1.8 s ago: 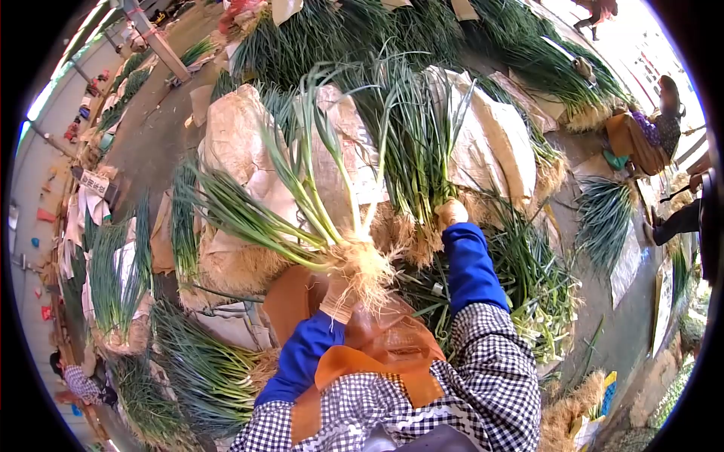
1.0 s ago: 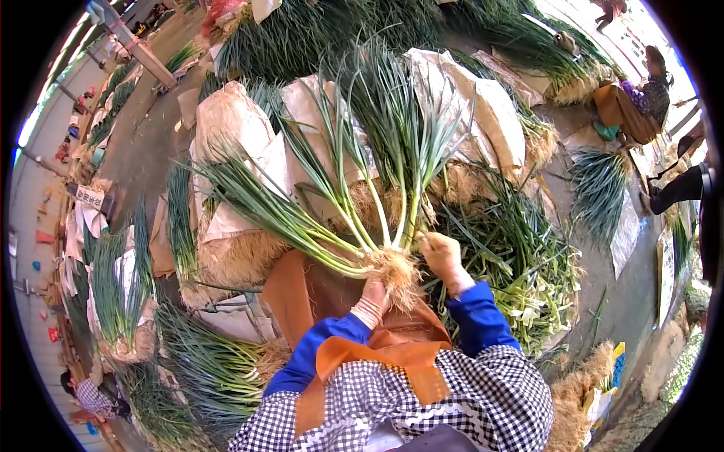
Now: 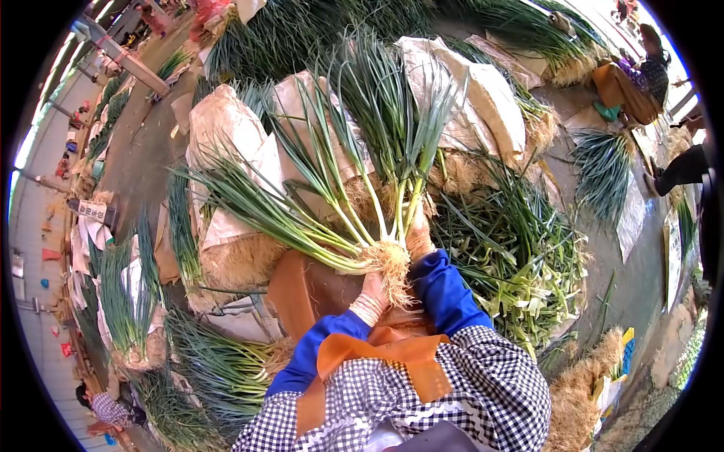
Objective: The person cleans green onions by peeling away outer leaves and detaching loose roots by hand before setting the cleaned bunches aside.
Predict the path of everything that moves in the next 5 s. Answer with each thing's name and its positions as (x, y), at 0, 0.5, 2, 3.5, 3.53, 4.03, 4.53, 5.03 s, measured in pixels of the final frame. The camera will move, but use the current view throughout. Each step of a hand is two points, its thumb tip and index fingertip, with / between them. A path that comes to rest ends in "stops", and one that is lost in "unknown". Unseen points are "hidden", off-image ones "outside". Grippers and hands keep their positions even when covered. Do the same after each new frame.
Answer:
bunch of green onions: (345, 203) (344, 205) (343, 213) (296, 204) (275, 210) (227, 207) (192, 178) (178, 148)
left hand: (378, 255)/(392, 250) (382, 251)/(389, 243) (380, 251)/(386, 242) (282, 269)/(282, 248) (258, 265)/(257, 242) (139, 242)/(128, 208) (64, 195)/(53, 162) (50, 152)/(43, 121)
right hand: (417, 202)/(405, 207) (448, 232)/(454, 231) (498, 309)/(508, 305) (470, 195)/(465, 199) (489, 193)/(484, 198) (389, 248)/(369, 231) (394, 240)/(384, 230) (484, 282)/(481, 280)

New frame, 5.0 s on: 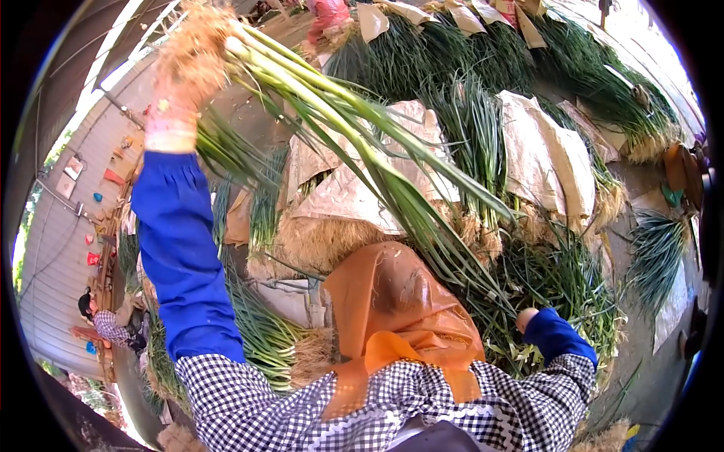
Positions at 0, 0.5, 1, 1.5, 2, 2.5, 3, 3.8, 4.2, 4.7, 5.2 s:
bunch of green onions: (328, 119) (230, 55) (280, 215) (288, 258) (289, 261) (285, 265) (281, 269) (301, 271) (294, 268) (300, 265) (306, 269)
left hand: (213, 68)/(213, 41) (145, 41)/(140, 21) (248, 272)/(238, 248) (289, 328)/(277, 314) (292, 329)/(282, 316) (287, 323)/(280, 310) (276, 325)/(279, 310) (315, 324)/(315, 310) (309, 319)/(301, 305) (315, 319)/(306, 302) (313, 323)/(319, 310)
right hand: (524, 331)/(522, 330) (441, 258)/(444, 255) (355, 234)/(347, 255) (380, 227)/(378, 239) (348, 232)/(346, 238) (510, 268)/(513, 261) (347, 332)/(357, 339) (355, 324)/(355, 326) (329, 303)/(326, 297) (343, 297)/(340, 291) (332, 319)/(334, 320)

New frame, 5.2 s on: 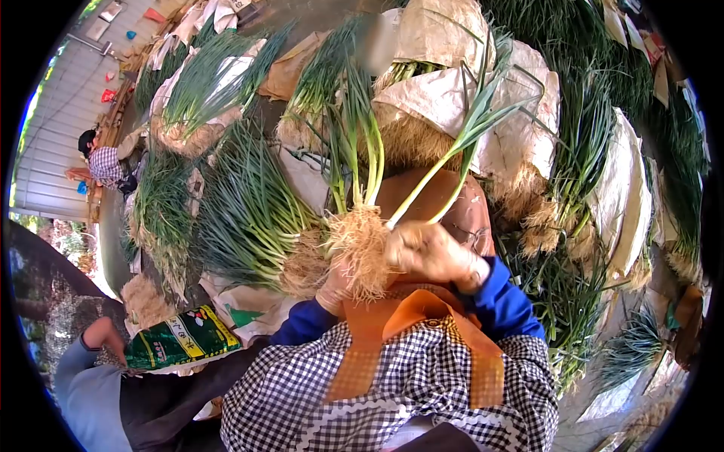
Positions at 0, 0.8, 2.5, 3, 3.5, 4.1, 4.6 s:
bunch of green onions: (382, 172) (382, 177) (237, 94) (221, 111) (159, 155) (128, 226) (262, 224)
left hand: (357, 239)/(369, 224) (373, 247)/(380, 229) (120, 90)/(123, 60) (68, 107)/(82, 64) (53, 149)/(61, 125) (151, 202)/(157, 190) (291, 275)/(293, 268)
right hand: (401, 259)/(399, 260) (399, 289)/(398, 287) (531, 225)/(529, 213) (196, 145)/(181, 133) (401, 204)/(401, 203) (492, 197)/(487, 192) (508, 282)/(510, 284)

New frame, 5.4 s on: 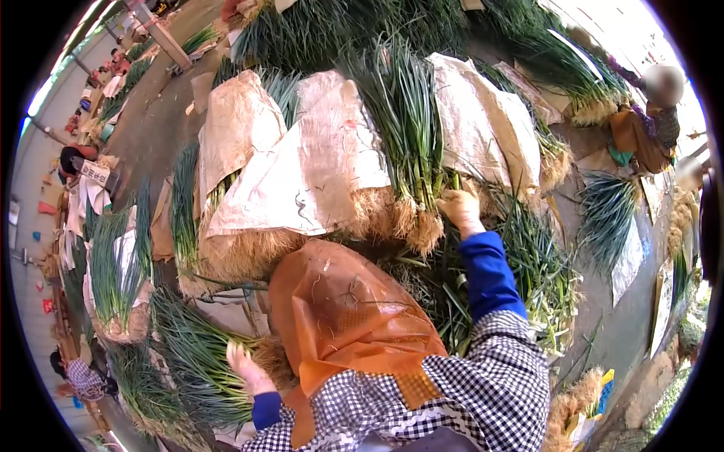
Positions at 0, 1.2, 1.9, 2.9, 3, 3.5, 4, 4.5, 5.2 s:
bunch of green onions: hidden (426, 206) (423, 213) (416, 208) (413, 207) (427, 208) (433, 216) (425, 209) (392, 207)
left hand: (237, 350)/(232, 342) (407, 265)/(412, 270) (411, 272)/(411, 262) (391, 262)/(395, 258) (390, 259)/(396, 256) (404, 283)/(390, 252) (410, 283)/(395, 252) (407, 274)/(411, 259) (415, 288)/(411, 286)
right hand: (439, 203)/(448, 196) (554, 262)/(549, 264) (411, 273)/(415, 277) (425, 280)/(423, 290) (462, 292)/(460, 294) (402, 259)/(416, 264) (420, 268)/(429, 270) (435, 279)/(433, 285) (408, 255)/(414, 265)

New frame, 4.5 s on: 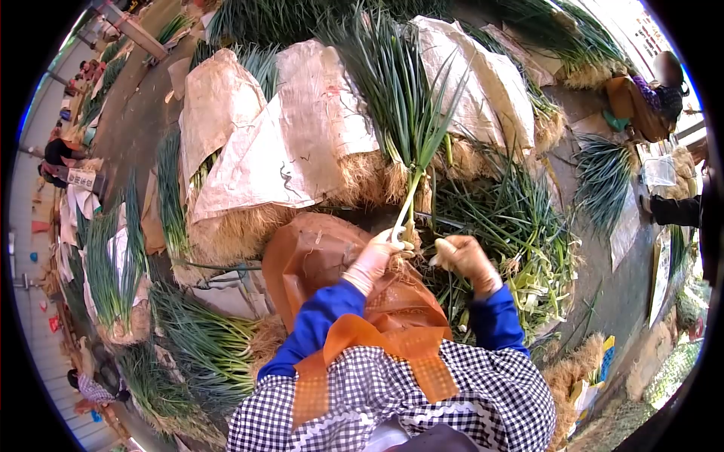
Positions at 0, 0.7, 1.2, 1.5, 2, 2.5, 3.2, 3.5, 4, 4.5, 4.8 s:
bunch of green onions: (417, 172) (382, 172) (373, 173) (370, 167) (373, 165) (331, 143) (357, 178) (358, 175) (356, 174) (361, 178) (364, 179)
left hand: (403, 241)/(406, 225) (412, 255)/(408, 254) (400, 251)/(400, 247) (394, 245)/(395, 234) (398, 253)/(396, 231) (365, 214)/(367, 209) (398, 244)/(398, 236) (403, 248)/(402, 238) (390, 245)/(395, 239) (393, 250)/(396, 239) (388, 245)/(391, 235)
right hand: (432, 245)/(431, 251) (403, 221)/(410, 232) (396, 198)/(402, 207) (489, 238)/(488, 248) (396, 245)/(407, 249) (393, 171)/(394, 168) (404, 227)/(411, 237) (488, 231)/(494, 231) (396, 219)/(398, 227) (403, 237)/(404, 239) (405, 272)/(425, 277)

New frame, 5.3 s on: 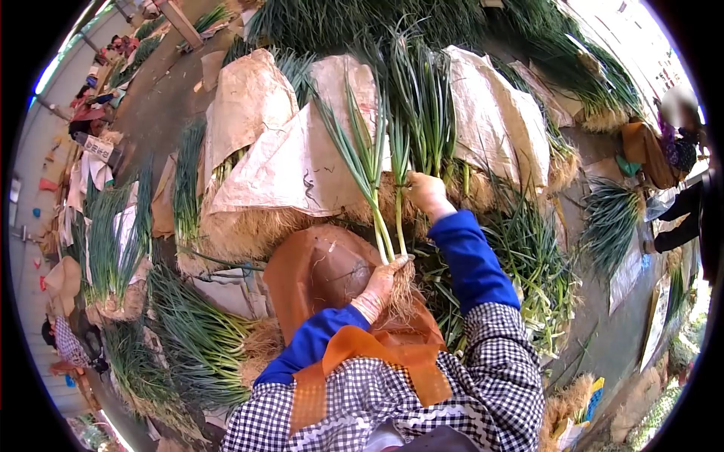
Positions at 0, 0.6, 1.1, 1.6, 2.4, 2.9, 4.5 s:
bunch of green onions: (379, 186) (369, 186) (349, 194) (380, 202) (394, 201) stops
left hand: (405, 259)/(412, 257) (393, 262)/(400, 246) (392, 250)/(391, 241) (416, 255)/(418, 252) (415, 258)/(415, 257) stops
right hand: (406, 190)/(409, 175) (523, 238)/(528, 241) (447, 188)/(445, 190) (435, 238)/(426, 244) (443, 238)/(442, 238) (423, 252)/(427, 256) (451, 239)/(448, 247)

